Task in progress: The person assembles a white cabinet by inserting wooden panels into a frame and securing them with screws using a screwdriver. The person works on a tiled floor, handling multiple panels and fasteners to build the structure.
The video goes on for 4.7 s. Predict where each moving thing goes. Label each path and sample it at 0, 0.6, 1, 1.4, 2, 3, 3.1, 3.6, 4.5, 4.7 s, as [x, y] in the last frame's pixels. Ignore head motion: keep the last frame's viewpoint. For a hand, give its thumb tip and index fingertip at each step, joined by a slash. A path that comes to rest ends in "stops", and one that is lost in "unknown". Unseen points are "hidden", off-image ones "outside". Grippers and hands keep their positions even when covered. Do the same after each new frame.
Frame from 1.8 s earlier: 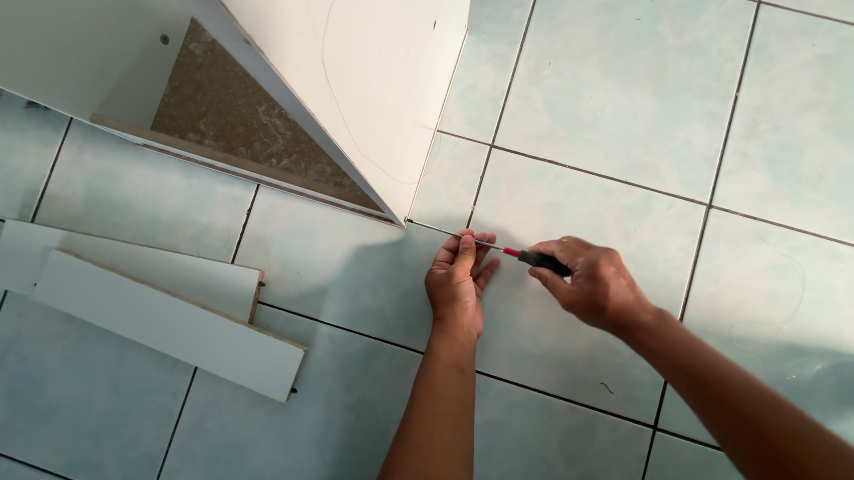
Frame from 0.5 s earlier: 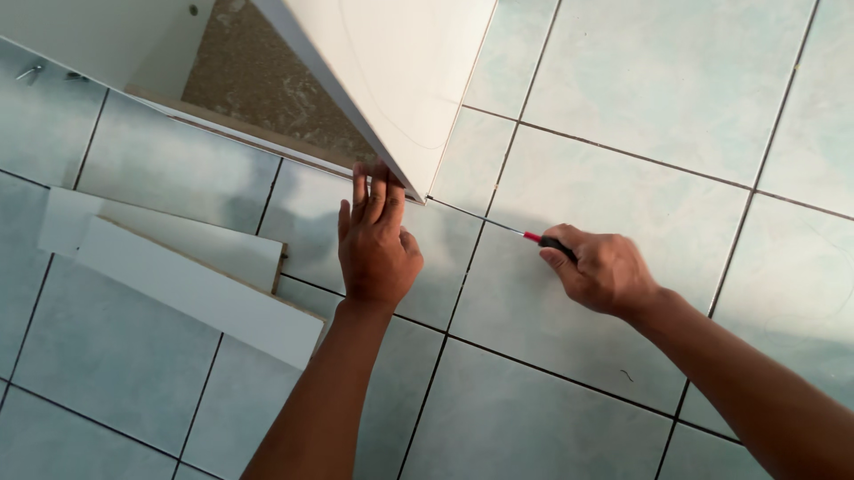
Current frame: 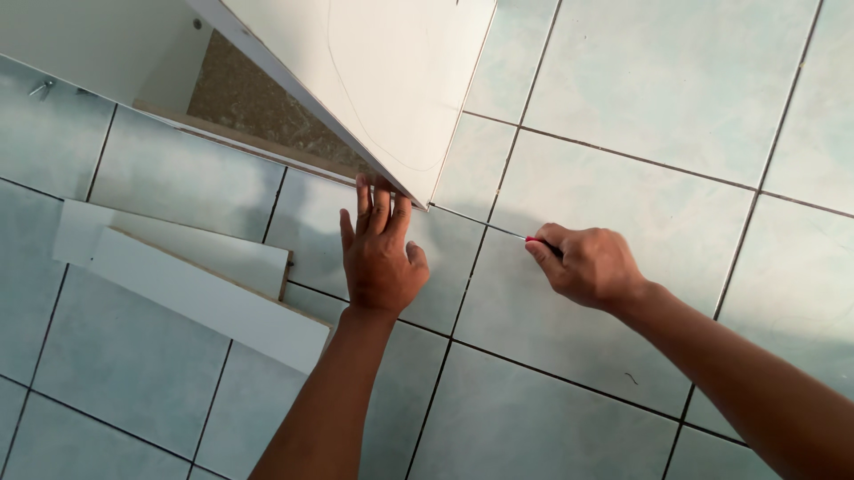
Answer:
screwdriver with black and red handle: [522, 237] [516, 231] [516, 233] [521, 215] [444, 208] outside outside outside [102, 122] [134, 125]
left hand: [405, 245]/[404, 186] [405, 247]/[398, 181] [402, 246]/[399, 182] [400, 247]/[400, 184] [355, 237]/[355, 179] outside outside outside [101, 97]/[114, 85] [139, 98]/[153, 85]
right hand: [532, 244]/[544, 246] [526, 232]/[550, 259] [525, 234]/[558, 257] [532, 220]/[567, 235] [418, 198]/[451, 160] outside/[10, 125] outside outside [92, 131]/[101, 140] [129, 132]/[134, 141]

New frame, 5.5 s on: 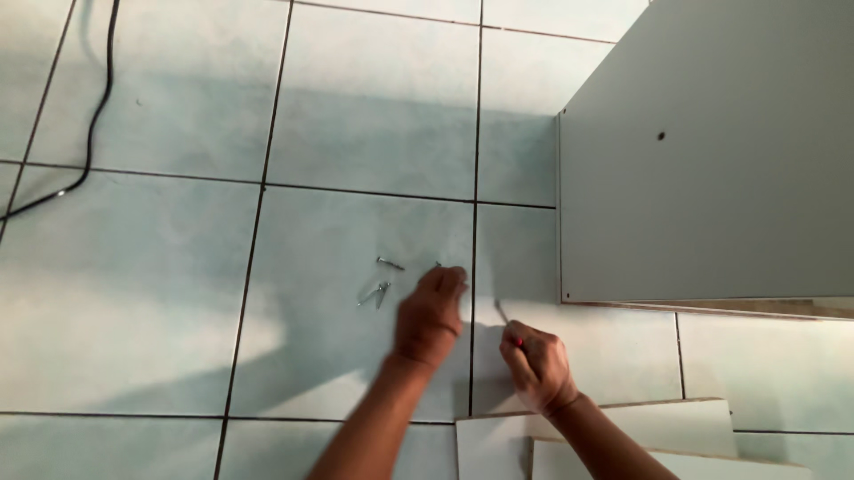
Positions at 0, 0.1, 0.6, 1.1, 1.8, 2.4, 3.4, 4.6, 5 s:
screwdriver with black and red handle: [514, 335] [516, 354] [534, 368] [529, 364] [534, 342] [472, 297] [441, 298] [441, 287] [440, 283]
silver metal screw: [509, 257] [514, 262] [533, 283] [539, 286] [538, 286] [546, 290] [546, 290] [540, 291] [537, 291]
left hand: [456, 286]/[461, 273] [476, 279]/[478, 262] [526, 281]/[529, 279] [526, 282]/[529, 281] [530, 288]/[530, 271] [433, 317]/[433, 298] [408, 311]/[403, 293] [397, 290]/[393, 279] [390, 272]/[383, 297]
right hand: [511, 346]/[513, 357] [511, 355]/[516, 362] [532, 361]/[532, 363] [534, 362]/[531, 360] [529, 342]/[526, 350] [456, 293]/[446, 291] [475, 285]/[463, 293] [481, 279]/[470, 276] [480, 278]/[474, 274]

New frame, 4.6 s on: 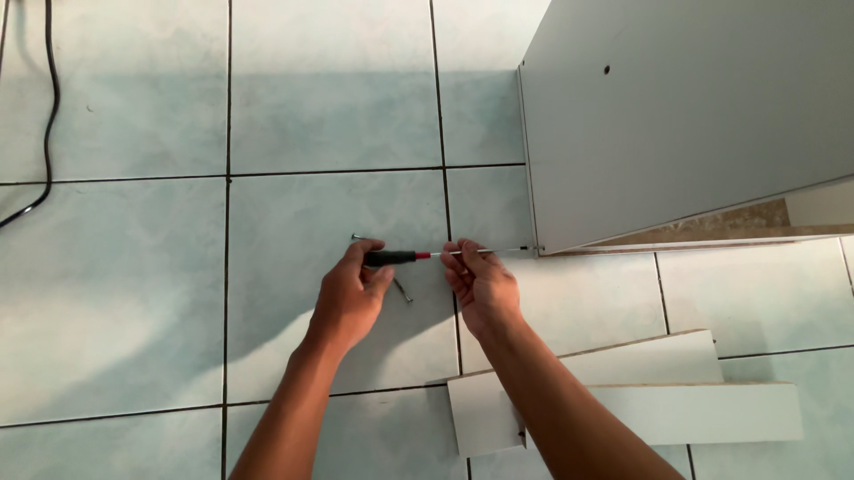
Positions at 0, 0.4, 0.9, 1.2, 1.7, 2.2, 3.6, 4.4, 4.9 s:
left hand: [385, 261]/[381, 252] [377, 245]/[373, 271] [375, 267]/[377, 267] [376, 270]/[372, 255] [377, 267]/[374, 255] [379, 267]/[375, 258] [384, 254]/[382, 255] [379, 250]/[380, 272] [381, 260]/[385, 266]

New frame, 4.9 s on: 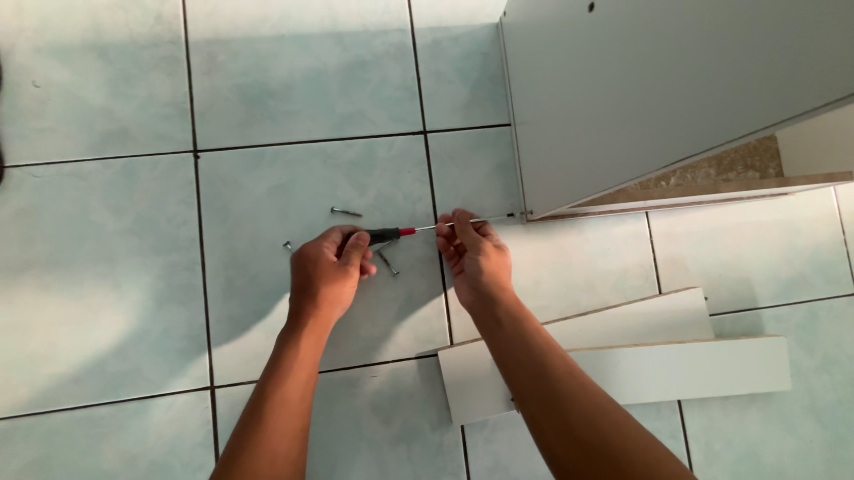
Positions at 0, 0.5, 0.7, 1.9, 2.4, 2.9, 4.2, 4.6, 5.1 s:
left hand: [363, 232]/[368, 238] [361, 239]/[364, 242] [353, 227]/[363, 243] [360, 235]/[363, 237] [371, 232]/[374, 240] [369, 230]/[371, 247] [384, 234]/[379, 239] [369, 225]/[377, 229] [370, 236]/[374, 230]
right hand: [463, 213]/[457, 216] [466, 216]/[460, 223] [469, 216]/[457, 213] [475, 217]/[469, 220] [471, 218]/[463, 221] [473, 220]/[463, 220] [476, 219]/[464, 216] [545, 231]/[542, 255] [460, 217]/[455, 227]

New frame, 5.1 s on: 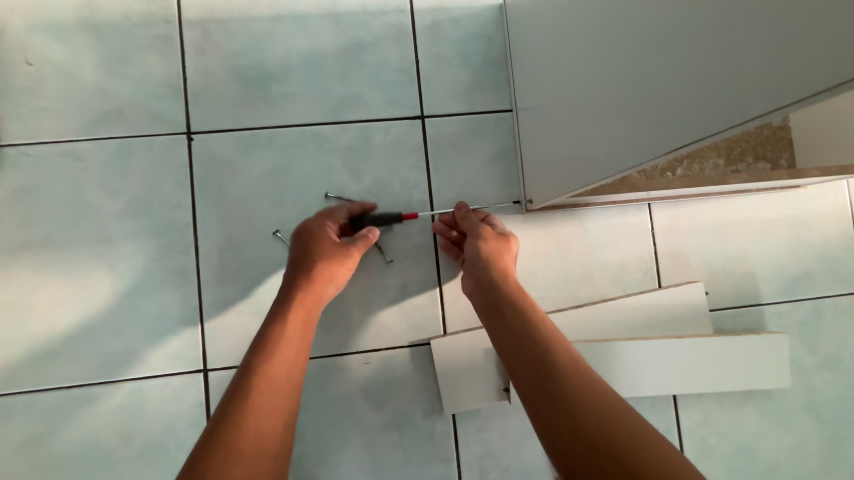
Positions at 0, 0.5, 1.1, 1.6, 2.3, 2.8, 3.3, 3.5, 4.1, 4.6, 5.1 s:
left hand: [370, 222]/[375, 215] [382, 231]/[376, 220] [374, 231]/[374, 227] [373, 232]/[373, 228] [380, 239]/[379, 220] [376, 236]/[376, 228] stops
right hand: [462, 206]/[457, 216] [434, 220]/[435, 214] [412, 226]/[398, 217] [409, 229]/[393, 211] [411, 234]/[395, 217] [413, 229]/[403, 224] [417, 233]/[402, 221] [413, 230]/[396, 214] [412, 234]/[399, 219] [408, 237]/[397, 221] [404, 233]/[394, 215]

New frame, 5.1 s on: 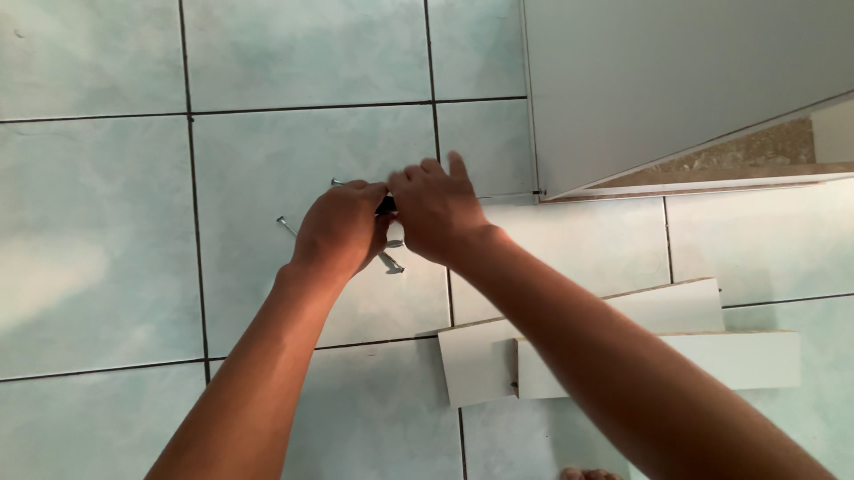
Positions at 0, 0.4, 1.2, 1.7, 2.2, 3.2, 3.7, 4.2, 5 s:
left hand: [387, 213]/[382, 209] [383, 218]/[387, 206] [373, 221]/[370, 217] [369, 220]/[378, 207] [377, 215]/[383, 191] [383, 226]/[383, 214] [380, 223]/[385, 206] [384, 225]/[383, 219] [380, 226]/[388, 206]
right hand: [412, 213]/[402, 193] [416, 210]/[406, 198] [412, 210]/[401, 201] [420, 208]/[407, 196] [425, 209]/[415, 204] [423, 216]/[413, 204] [423, 213]/[417, 202] [417, 215]/[408, 202] [431, 216]/[418, 205]

